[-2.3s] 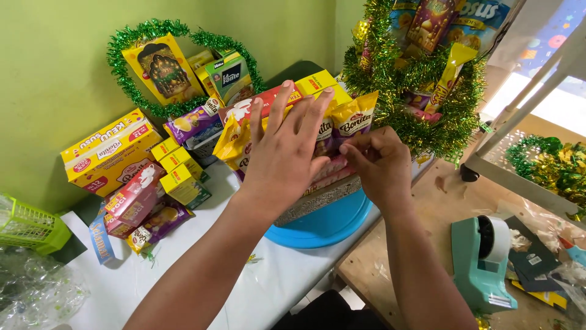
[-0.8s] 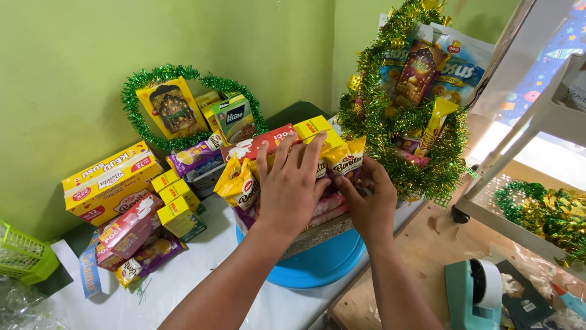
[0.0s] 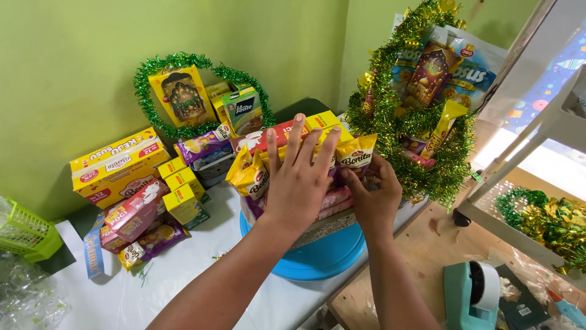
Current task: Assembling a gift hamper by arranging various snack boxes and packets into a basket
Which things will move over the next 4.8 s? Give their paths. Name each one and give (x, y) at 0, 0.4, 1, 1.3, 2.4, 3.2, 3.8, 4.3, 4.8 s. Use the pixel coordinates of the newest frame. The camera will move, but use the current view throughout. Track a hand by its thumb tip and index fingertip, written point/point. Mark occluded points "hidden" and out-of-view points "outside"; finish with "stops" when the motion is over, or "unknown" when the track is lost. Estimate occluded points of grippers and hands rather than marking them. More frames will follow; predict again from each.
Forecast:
round blue turntable: (309, 246) (309, 246) (297, 242) (295, 240) (304, 233) (298, 229) stops
left hand: (324, 179)/(336, 129) (269, 265)/(268, 255) (249, 255)/(251, 240) (251, 258)/(251, 242) (257, 256)/(255, 243) stops
right hand: (344, 169)/(367, 150) (387, 180)/(373, 163) (357, 245)/(358, 225) (356, 255)/(354, 241) (353, 261)/(366, 234) (355, 268)/(361, 265) (352, 254)/(359, 240) (358, 256)/(364, 241) (346, 261)/(346, 250)

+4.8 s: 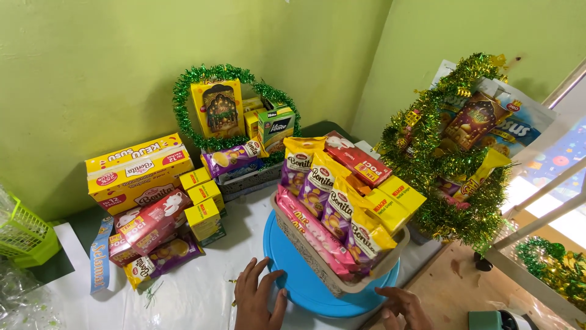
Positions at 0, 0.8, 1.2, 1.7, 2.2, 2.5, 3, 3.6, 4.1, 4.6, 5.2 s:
right hand: (383, 304)/(381, 291) (384, 302)/(382, 286) (380, 305)/(375, 290) (380, 309)/(377, 291) (386, 302)/(383, 286) (390, 308)/(382, 293) (387, 308)/(380, 291) (378, 312)/(372, 292) (378, 315)/(373, 294) (370, 326)/(359, 306) (374, 307)/(368, 300)

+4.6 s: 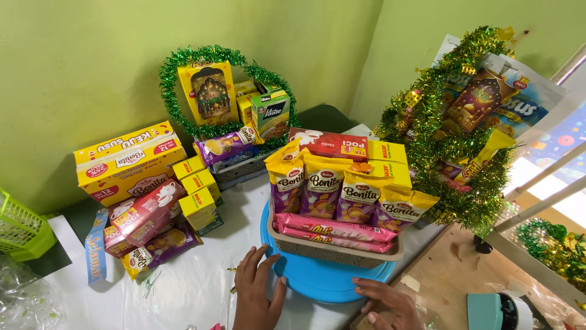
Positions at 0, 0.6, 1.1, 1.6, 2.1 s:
right hand: (369, 310)/(357, 291) (372, 291)/(366, 285) (387, 281)/(387, 264) (373, 301)/(367, 291) (387, 288)/(384, 271)

